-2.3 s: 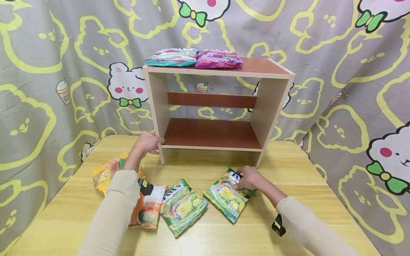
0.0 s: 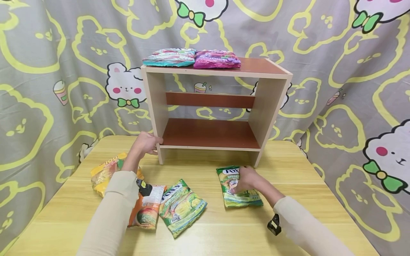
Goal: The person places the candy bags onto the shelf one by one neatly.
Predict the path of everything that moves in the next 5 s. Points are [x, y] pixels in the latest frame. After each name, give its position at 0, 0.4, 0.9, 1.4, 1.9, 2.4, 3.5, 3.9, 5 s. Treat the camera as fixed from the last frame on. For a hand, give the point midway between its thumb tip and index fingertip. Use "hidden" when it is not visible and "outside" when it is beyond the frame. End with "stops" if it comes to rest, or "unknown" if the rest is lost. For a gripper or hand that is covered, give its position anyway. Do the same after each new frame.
right hand: [237, 183] [237, 182] [244, 176] [247, 181] [245, 182] [245, 177] [240, 177] [237, 174] [235, 172]

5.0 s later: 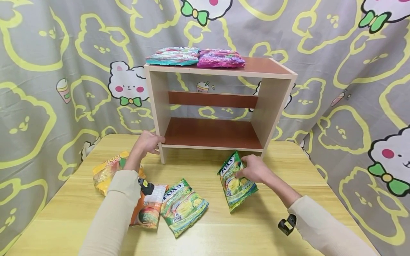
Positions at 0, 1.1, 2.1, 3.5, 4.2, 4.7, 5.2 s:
green Fox's candy bag: [237, 181] [243, 168] [257, 138] [280, 81] [280, 77] [281, 75] [280, 72]
right hand: [238, 173] [243, 160] [257, 126] [294, 64] unknown

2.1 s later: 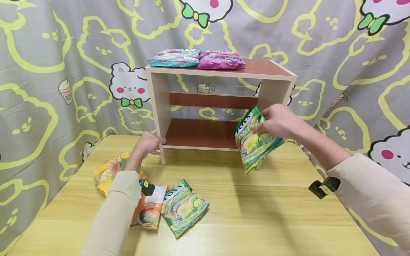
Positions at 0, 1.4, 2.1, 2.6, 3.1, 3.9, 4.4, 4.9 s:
green Fox's candy bag: [258, 139] [279, 82] [280, 78] [280, 76] [280, 73] [279, 67] [272, 65] [269, 65]
right hand: [257, 126] [294, 66] unknown

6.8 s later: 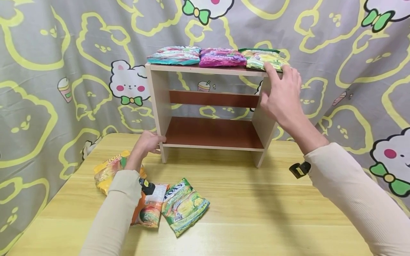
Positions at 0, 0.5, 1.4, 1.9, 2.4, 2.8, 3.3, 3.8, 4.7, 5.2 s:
left hand: [165, 142] [164, 141] [165, 141] [165, 141] [165, 141] [165, 142] [165, 142] [165, 142] [161, 142] [157, 144]
right hand: [266, 76] [277, 69] [280, 114] [267, 141] [263, 145] [262, 147] stops

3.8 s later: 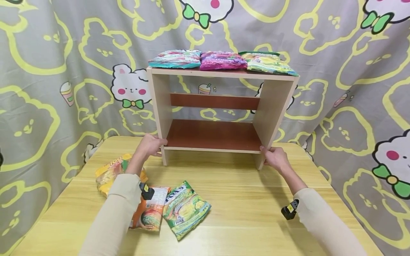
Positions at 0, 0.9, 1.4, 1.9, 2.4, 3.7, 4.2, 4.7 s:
yellow mango candy bag: [117, 174] [117, 174] [117, 174] [117, 174] hidden [132, 171] stops
left hand: [166, 144] [163, 145] [158, 147] [139, 147] unknown

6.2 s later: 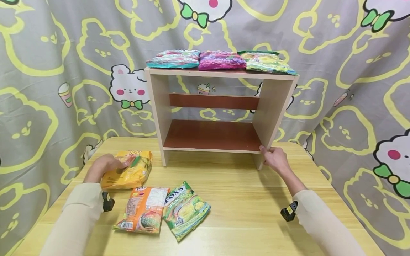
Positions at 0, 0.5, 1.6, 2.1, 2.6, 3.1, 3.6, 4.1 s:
yellow mango candy bag: [127, 169] [130, 167] [137, 163] [141, 162] [140, 158] [140, 163] [150, 171] [177, 162]
left hand: [118, 166] [117, 155] [129, 159] [131, 157] [131, 151] [135, 154] [146, 159] [174, 152]

